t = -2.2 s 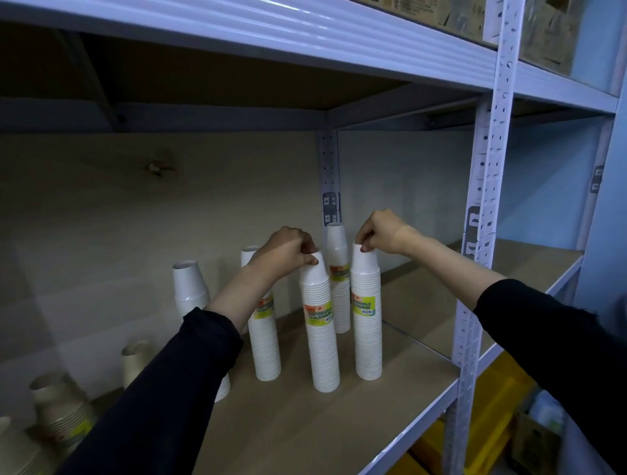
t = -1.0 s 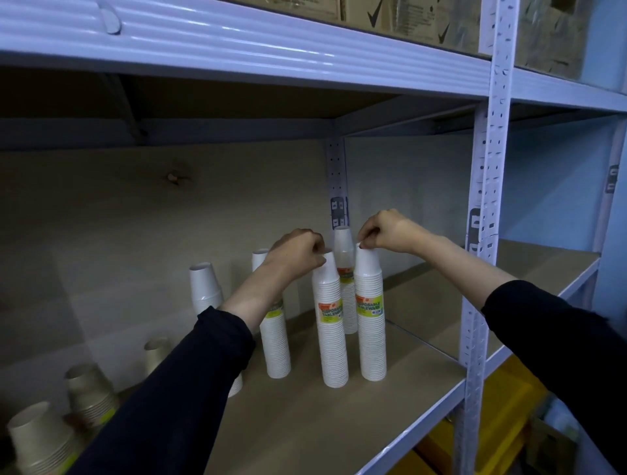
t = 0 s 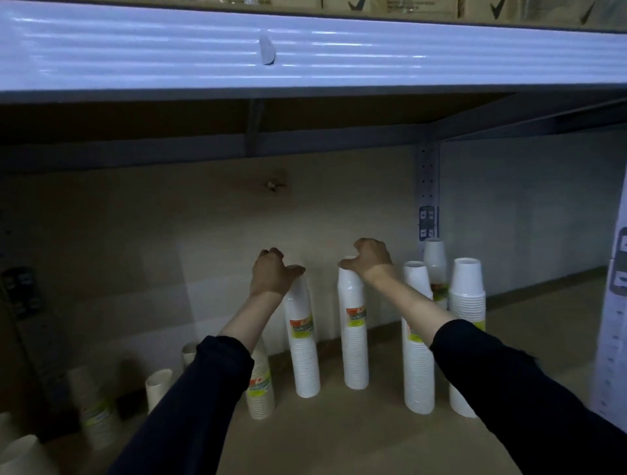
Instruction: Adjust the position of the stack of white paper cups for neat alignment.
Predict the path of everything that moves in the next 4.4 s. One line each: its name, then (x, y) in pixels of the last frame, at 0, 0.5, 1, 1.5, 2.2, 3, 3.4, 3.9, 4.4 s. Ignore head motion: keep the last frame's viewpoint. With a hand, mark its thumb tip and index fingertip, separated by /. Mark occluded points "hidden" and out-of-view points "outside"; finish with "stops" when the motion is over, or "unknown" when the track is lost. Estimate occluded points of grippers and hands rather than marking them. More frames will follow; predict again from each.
tall white cup stack: (418, 343) (418, 343) (418, 343) (418, 343) (418, 343) (424, 340) (423, 337) (386, 350) (313, 391)
tall white cup stack: (467, 318) (467, 318) (467, 318) (467, 318) (467, 318) (474, 339) (470, 337) (430, 342) (352, 378)
tall white cup stack: (302, 333) (303, 332) (303, 364) (302, 368) (302, 370) (296, 360) stops
tall white cup stack: (354, 323) (349, 323) (334, 350) (333, 360) (334, 359) (325, 284) stops
left hand: (303, 266)/(278, 253) (305, 273)/(292, 278) (306, 286)/(291, 283) (305, 291)/(287, 285) (307, 293)/(286, 278) (425, 270)/(394, 258) (430, 279)/(410, 276) (392, 272)/(371, 277) (318, 301)/(294, 318)
right hand: (339, 259)/(356, 247) (336, 269)/(350, 262) (315, 281)/(335, 269) (313, 290)/(333, 277) (318, 292)/(337, 275) (466, 262)/(487, 250) (457, 276)/(474, 267) (411, 270)/(428, 266) (330, 295)/(355, 294)

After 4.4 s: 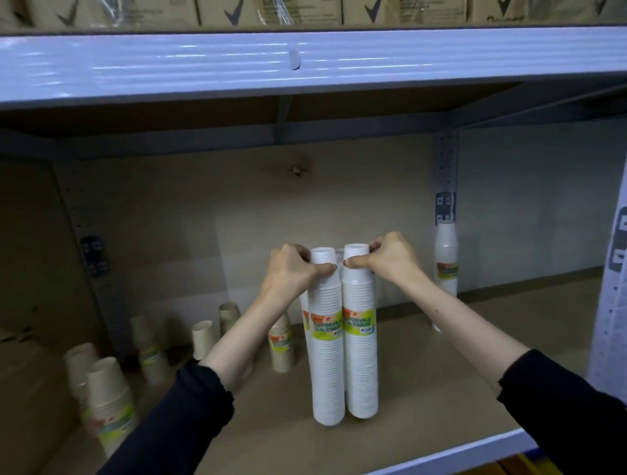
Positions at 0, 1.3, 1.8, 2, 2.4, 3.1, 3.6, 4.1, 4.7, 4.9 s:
left hand: (332, 264)/(312, 274) (328, 282)/(310, 272) (327, 285)/(309, 266) (328, 285)/(310, 265) (325, 247)/(310, 236) (432, 300)/(425, 295) (431, 347)/(427, 334) (436, 352)/(426, 342) (435, 355)/(424, 345) (436, 365)/(426, 353)
right hand: (342, 259)/(365, 261) (340, 282)/(358, 270) (343, 281)/(359, 264) (343, 281)/(358, 267) (369, 252)/(382, 247) (470, 232)/(478, 227) (468, 223)/(480, 220) (434, 230)/(452, 225) (440, 231)/(454, 226) (444, 230)/(459, 225)

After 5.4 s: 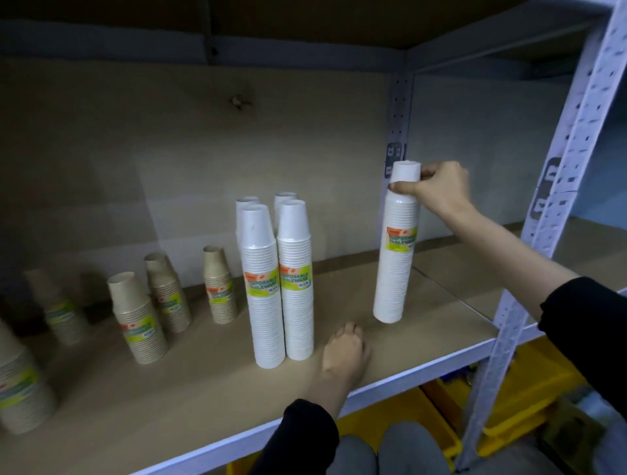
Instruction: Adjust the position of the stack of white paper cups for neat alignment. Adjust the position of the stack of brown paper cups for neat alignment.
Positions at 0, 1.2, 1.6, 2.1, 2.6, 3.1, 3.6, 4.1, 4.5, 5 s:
tall white cup stack: (399, 243) (287, 301) (289, 303) (291, 301) stops
short brown cup stack: (138, 319) (138, 319) (138, 319) (138, 319) (138, 319) (138, 319) (138, 319) (123, 317) (95, 319) (86, 336)
short brown cup stack: (168, 293) (168, 293) (168, 293) (168, 293) (168, 293) (168, 293) (168, 293) (156, 294) (149, 302) (133, 326)
left hand: (361, 337)/(354, 332) (235, 364)/(230, 360) (237, 359)/(231, 357) (234, 362)/(230, 361) (192, 355)/(186, 351) (104, 329)/(99, 325) (108, 286)/(94, 270) (128, 280)/(113, 272) (116, 279)/(101, 273) (131, 290)/(118, 280)
right hand: (391, 180)/(407, 176) (267, 234)/(287, 225) (270, 238)/(292, 230) (275, 233)/(300, 215) (266, 192)/(267, 174) (169, 257)/(172, 238) (162, 258)/(175, 244) (139, 263)/(161, 250) (153, 269)/(170, 259) (149, 292)/(170, 276)

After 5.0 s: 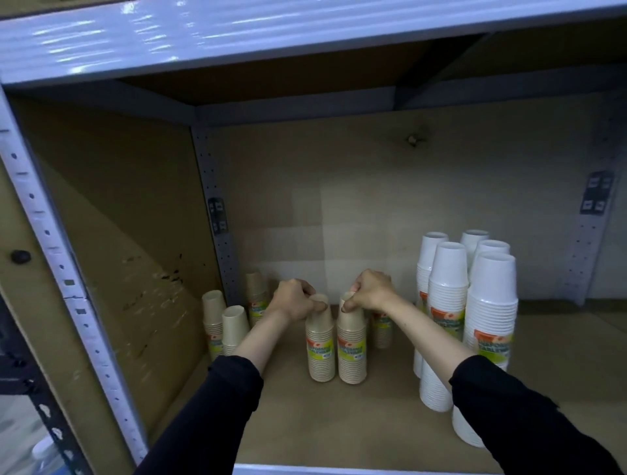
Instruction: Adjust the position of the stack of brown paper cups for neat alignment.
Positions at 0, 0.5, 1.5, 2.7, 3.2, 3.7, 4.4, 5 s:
short brown cup stack: (352, 340) (350, 339) (345, 301) stops
short brown cup stack: (382, 321) (382, 321) (382, 321) (376, 267) (350, 347) (353, 364) stops
short brown cup stack: (235, 331) (235, 331) (235, 331) (240, 338) (301, 370) (317, 371) stops
left hand: (324, 304)/(311, 293) (322, 303)/(310, 290) (296, 293)/(291, 284) (253, 293)/(237, 287) (313, 318)/(301, 309) (332, 327)/(311, 308) stops
right hand: (339, 308)/(351, 296) (337, 311)/(347, 298) (353, 264)/(361, 260) (360, 229)/(371, 219) (335, 298)/(348, 283) (340, 326)/(346, 316) (337, 325)/(363, 315) (338, 324)/(353, 316)

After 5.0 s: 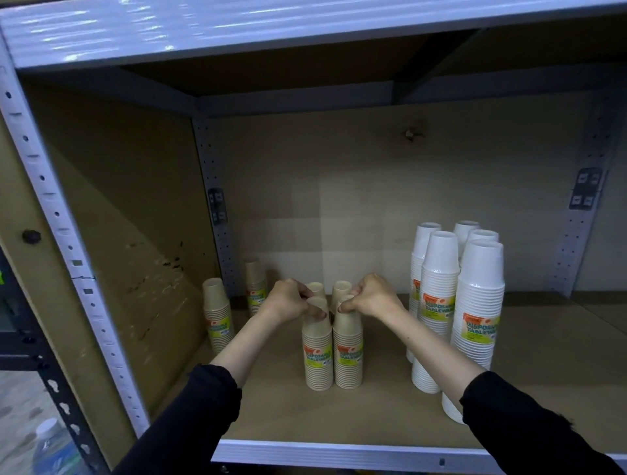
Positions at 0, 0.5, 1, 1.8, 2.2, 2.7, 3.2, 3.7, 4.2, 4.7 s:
short brown cup stack: (348, 347) (347, 302) stops
short brown cup stack: (317, 348) (315, 304) stops
short brown cup stack: (218, 317) (218, 317) (218, 317) (206, 306) (197, 351) (262, 396) (320, 384) (320, 379) stops
short brown cup stack: (256, 289) (256, 289) (256, 289) (243, 284) (241, 319) (319, 390) (362, 385) (358, 378) (355, 375) (355, 373)
left hand: (326, 314)/(312, 296) (306, 307)/(304, 295) (220, 276)/(208, 269) (221, 284)/(213, 290) (216, 300)/(204, 296) (273, 325)/(261, 313) (321, 324)/(306, 317) (319, 333)/(310, 309) (320, 330)/(310, 314) (321, 331)/(307, 318)
right hand: (335, 309)/(349, 302) (333, 279)/(346, 279) (259, 255)/(271, 244) (239, 269)/(249, 259) (234, 286)/(251, 278) (304, 330)/(324, 326) (337, 334)/(359, 332) (340, 333)/(349, 324) (337, 330)/(348, 317) (339, 331)/(346, 311)

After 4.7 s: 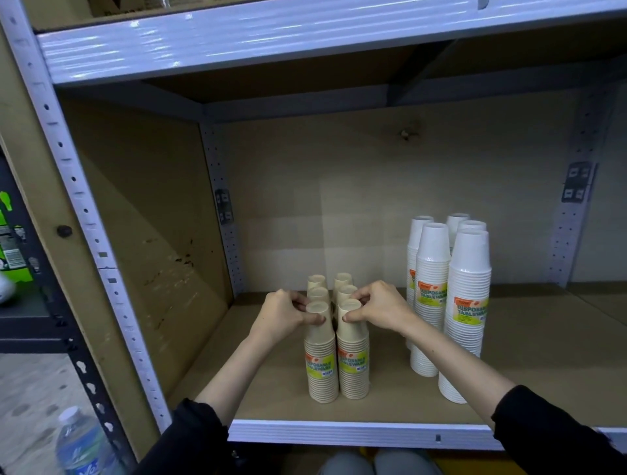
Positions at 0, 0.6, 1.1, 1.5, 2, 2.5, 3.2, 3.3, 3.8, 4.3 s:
left hand: (323, 317)/(310, 306) (320, 325)/(306, 306) (321, 362)/(310, 333) (327, 368)/(308, 333) (346, 403)/(304, 353) (349, 402)/(309, 355) (312, 416)/(298, 400) (310, 419)/(301, 428) (451, 410)/(419, 371) (451, 401)/(405, 356)
right hand: (340, 317)/(347, 300) (341, 322)/(348, 292) (344, 368)/(360, 339) (341, 374)/(361, 346) (340, 403)/(364, 350) (342, 400)/(365, 352) (380, 404)/(380, 416) (396, 416)/(395, 432) (477, 415)/(496, 413) (457, 401)/(481, 360)

